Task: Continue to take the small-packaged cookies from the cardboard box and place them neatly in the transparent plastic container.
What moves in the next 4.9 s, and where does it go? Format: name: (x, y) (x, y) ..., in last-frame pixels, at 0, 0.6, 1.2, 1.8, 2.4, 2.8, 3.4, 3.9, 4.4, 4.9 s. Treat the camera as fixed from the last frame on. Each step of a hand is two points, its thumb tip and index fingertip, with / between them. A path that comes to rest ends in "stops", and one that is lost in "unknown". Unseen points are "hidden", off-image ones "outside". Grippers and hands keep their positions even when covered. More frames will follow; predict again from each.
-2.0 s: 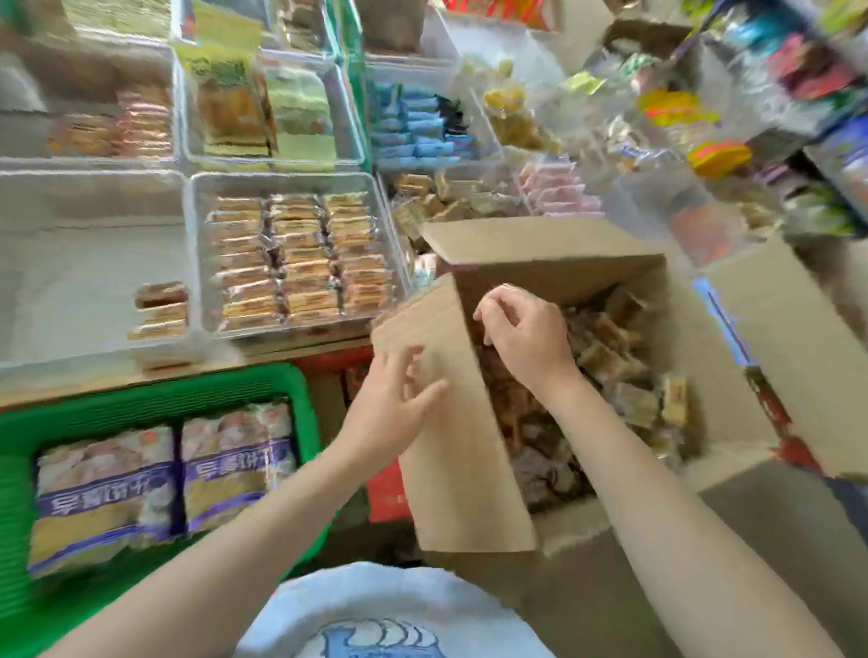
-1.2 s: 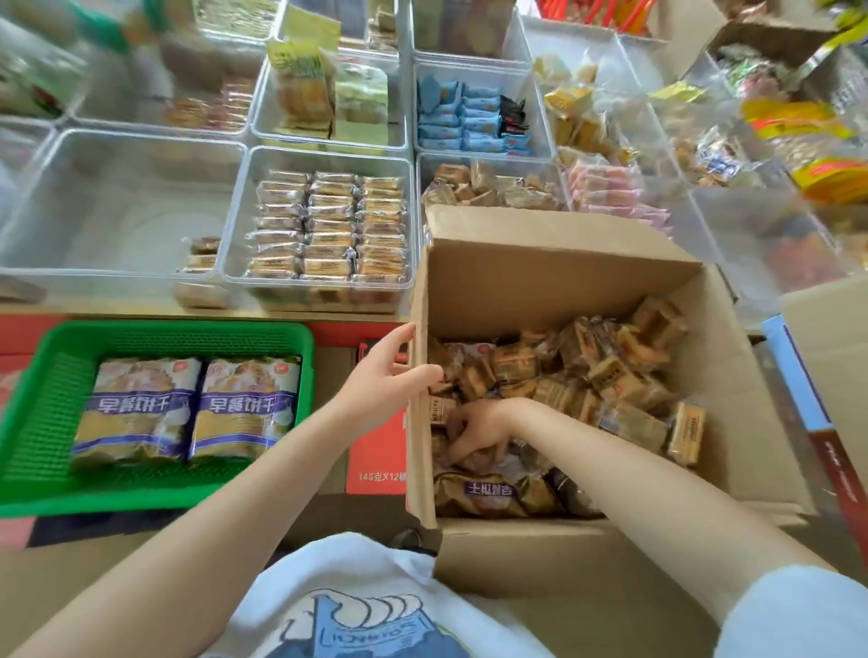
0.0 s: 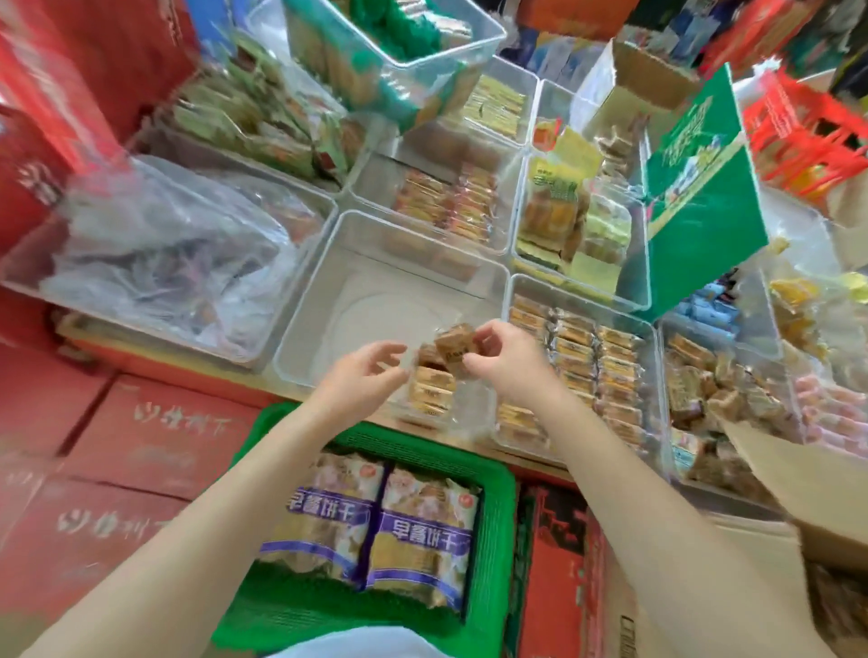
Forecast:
open cardboard box: (807, 570) (807, 570) (807, 570) outside outside (770, 509) (770, 509) (770, 509) (770, 509) outside
small wrapped cookie pack: (456, 345) (427, 352) (441, 346) stops
small wrapped cookie pack: hidden hidden hidden (765, 632) (831, 612) (704, 525) (460, 309) (434, 336) (446, 329) (446, 329)
left hand: (407, 367)/(410, 347) (393, 374)/(375, 378) (538, 489)/(545, 489) outside/(771, 592) outside/(790, 608) (725, 552)/(689, 511) (383, 385)/(366, 404) (380, 379)/(364, 405) (548, 448)/(543, 443) outside/(779, 570)
right hand: (465, 354)/(468, 342) (453, 349)/(441, 336) (623, 454)/(616, 476) (751, 648)/outside (866, 622)/(845, 599) (757, 537)/(743, 510) (468, 315)/(470, 295) (459, 340)/(448, 332) (642, 400)/(639, 439) (825, 611)/(804, 614)

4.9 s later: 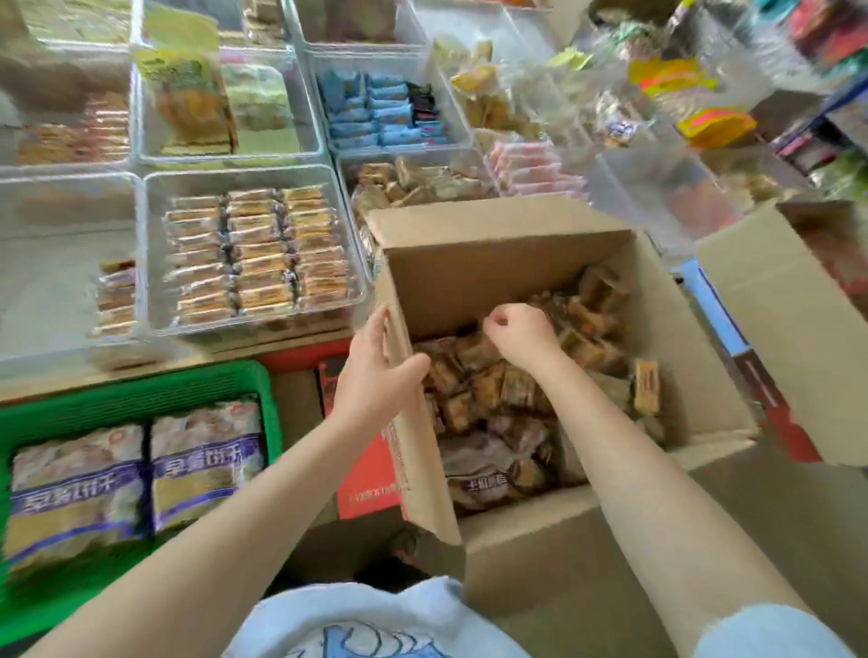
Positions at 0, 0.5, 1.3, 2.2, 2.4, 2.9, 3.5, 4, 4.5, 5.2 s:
open cardboard box: (549, 373) (549, 358) (549, 335) (549, 335) (549, 335) (549, 335) (547, 372) (546, 360) (547, 378) (530, 280)
small wrapped cookie pack: hidden (443, 363) (159, 253) (111, 252) (117, 257) (118, 246) stops
small wrapped cookie pack: hidden hidden hidden hidden hidden hidden hidden (486, 324) (458, 296) outside
left hand: (429, 357)/(390, 299) (411, 355)/(383, 295) (130, 229)/(139, 226) (6, 298)/(16, 312) outside/(11, 313) (62, 292)/(76, 315) (425, 328)/(388, 286) (416, 324)/(386, 286) (428, 318)/(386, 259) outside
right hand: (487, 317)/(485, 331) (438, 390)/(435, 358) (166, 224)/(167, 253) (126, 242)/(120, 243) (134, 248)/(131, 238) (87, 233)/(96, 254) (503, 323)/(498, 329) (482, 348)/(471, 329) (461, 278)/(439, 304) outside

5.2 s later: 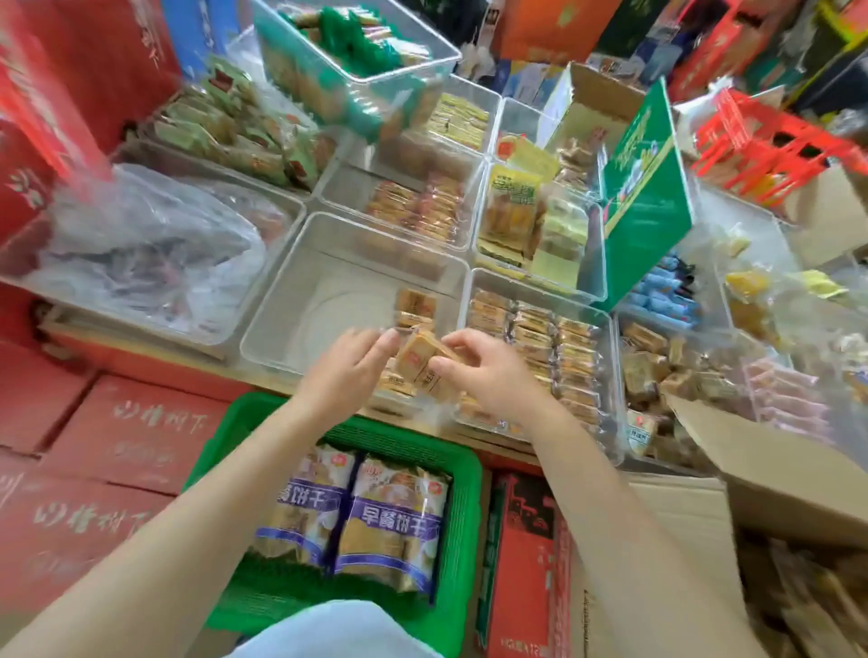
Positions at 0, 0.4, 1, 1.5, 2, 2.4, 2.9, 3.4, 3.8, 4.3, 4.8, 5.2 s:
open cardboard box: (766, 556) (766, 556) (766, 556) (766, 556) (766, 556) (766, 556) (742, 625) (758, 627) (768, 614) stops
small wrapped cookie pack: (422, 360) (423, 279) (407, 294) (411, 299) (420, 295) stops
small wrapped cookie pack: hidden hidden hidden hidden hidden hidden (813, 576) (775, 560) (798, 529) (490, 378) (406, 292) (369, 368)
left hand: (398, 328)/(399, 356) (335, 339)/(329, 349) (341, 341)/(335, 353) (408, 313)/(410, 304) (394, 316)/(403, 315) (547, 401)/(560, 406) (777, 576)/(759, 558) (800, 587)/(764, 551) (837, 562)/(799, 501) (486, 347)/(516, 394) (337, 321)/(341, 331) (334, 344)/(335, 339)
right hand: (432, 361)/(434, 352) (426, 287)/(429, 274) (424, 307)/(413, 299) (425, 325)/(425, 296) (429, 308)/(424, 313) (624, 377)/(605, 377) (801, 579)/(807, 569) (794, 559)/(787, 574) (844, 529)/(769, 542) (503, 382)/(507, 369) (411, 305)/(418, 292) (369, 368)/(361, 373)

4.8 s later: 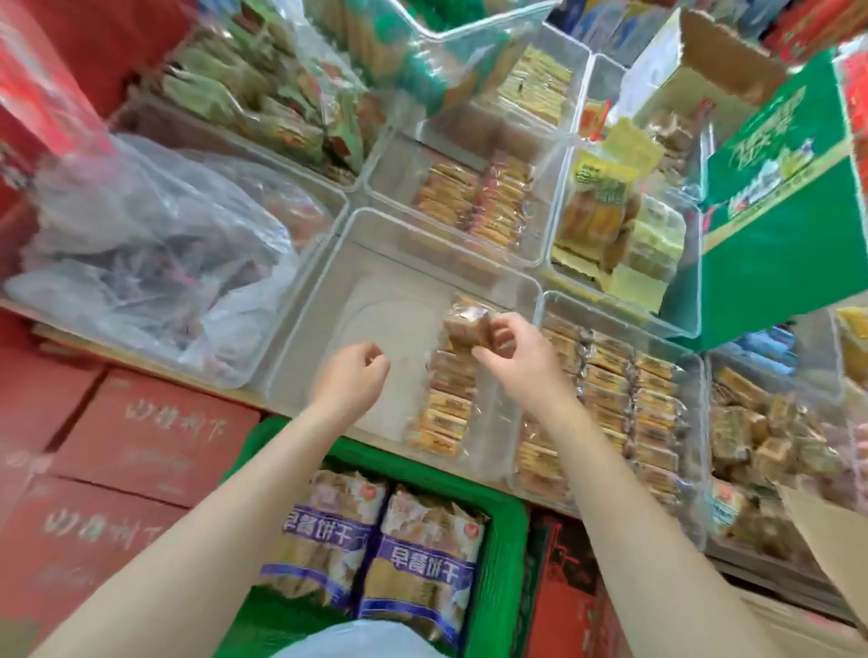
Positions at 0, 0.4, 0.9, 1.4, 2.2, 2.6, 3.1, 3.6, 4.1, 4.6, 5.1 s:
open cardboard box: (821, 597) (821, 597) (821, 597) (821, 597) (821, 597) (821, 597) outside outside outside (781, 627) (781, 627)
small wrapped cookie pack: (468, 328) (413, 408) (359, 387) (373, 354) (376, 417) hidden hidden hidden hidden (383, 403) (383, 403)
small wrapped cookie pack: hidden hidden hidden hidden hidden hidden hidden outside outside outside (435, 405)
left hand: (381, 356)/(383, 366) (373, 378)/(374, 364) (343, 374)/(339, 358) (376, 362)/(363, 320) (383, 432)/(349, 404) (464, 471)/(463, 445) outside outside outside outside (368, 478)/(343, 402)
right hand: (474, 348)/(483, 329) (413, 408)/(403, 411) (382, 387)/(382, 366) (379, 366)/(376, 353) (392, 421)/(385, 408) (542, 445)/(532, 448) outside outside outside outside (452, 447)/(453, 406)

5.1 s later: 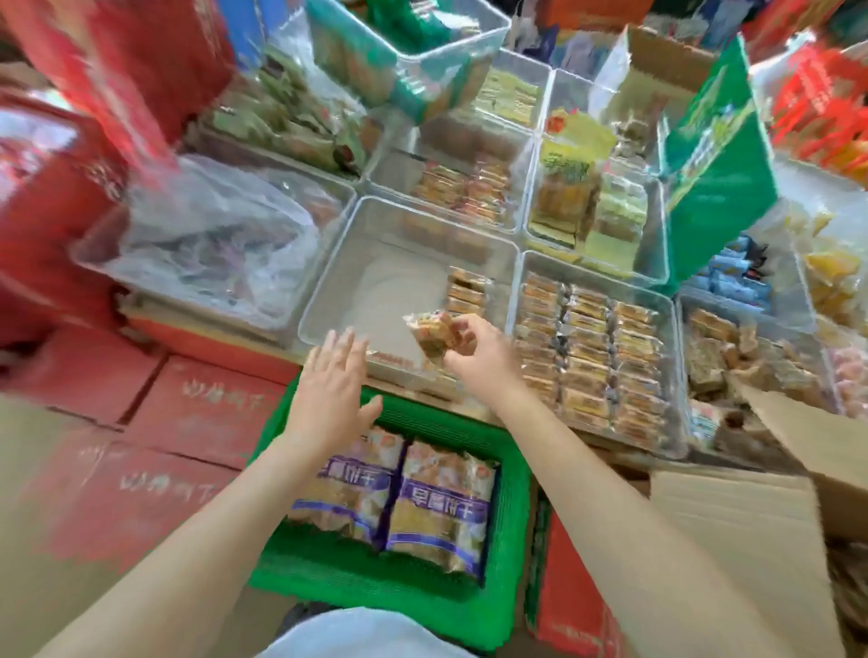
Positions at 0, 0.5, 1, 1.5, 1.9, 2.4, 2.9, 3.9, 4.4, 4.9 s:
open cardboard box: (793, 536) (793, 536) (793, 536) (793, 536) (784, 599) (823, 626) (814, 618) stops
small wrapped cookie pack: (434, 332) (394, 347) stops
small wrapped cookie pack: hidden hidden hidden hidden (772, 563) (806, 551) (738, 502) (402, 313) (396, 335) (398, 339)
left hand: (383, 389)/(360, 330) (347, 401)/(353, 335) (391, 382)/(384, 355) (761, 575)/(752, 538) (800, 601)/(787, 516) (838, 614)/(813, 534) (802, 531)/(762, 488) (342, 351)/(336, 356) stops
right hand: (448, 354)/(447, 326) (416, 347)/(403, 339) (442, 356)/(431, 359) outside/(867, 527) (789, 623)/(772, 578) outside/(830, 552) (809, 575)/(785, 519) (404, 308)/(404, 294) (408, 331)/(399, 324) (395, 337)/(403, 328)

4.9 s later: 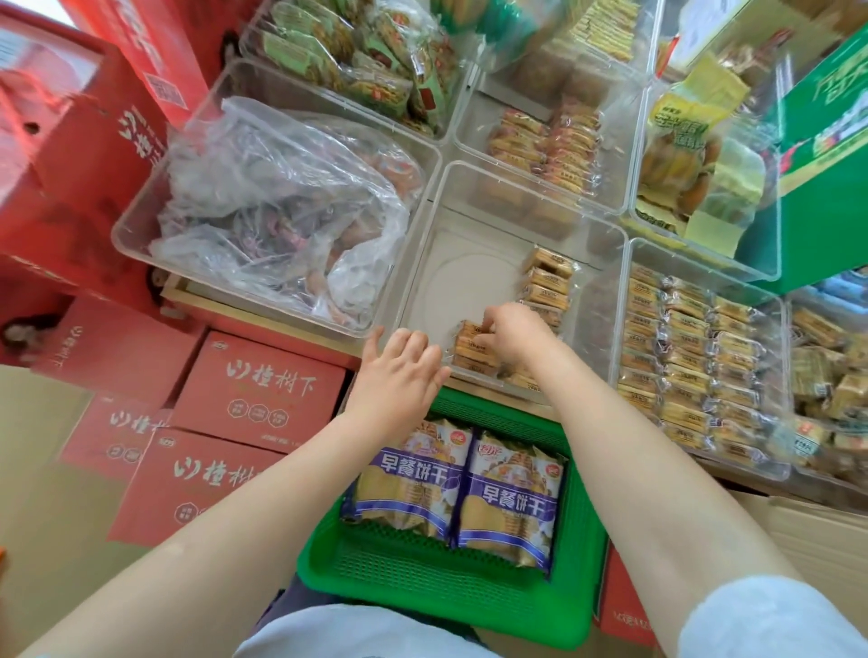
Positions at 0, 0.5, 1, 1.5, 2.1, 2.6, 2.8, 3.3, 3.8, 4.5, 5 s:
small wrapped cookie pack: hidden hidden hidden hidden outside outside outside (594, 369) (476, 306) (494, 320) (744, 484)
left hand: (441, 366)/(425, 365) (443, 363)/(432, 355) (578, 432)/(577, 423) outside outside outside outside (462, 362)/(435, 309) (461, 357)/(432, 294) (454, 353)/(425, 308) outside
right hand: (480, 336)/(486, 324) (508, 344)/(492, 312) (643, 464)/(618, 457) outside outside outside outside (576, 364)/(574, 334) (498, 313)/(487, 304) (496, 325)/(493, 330) outside

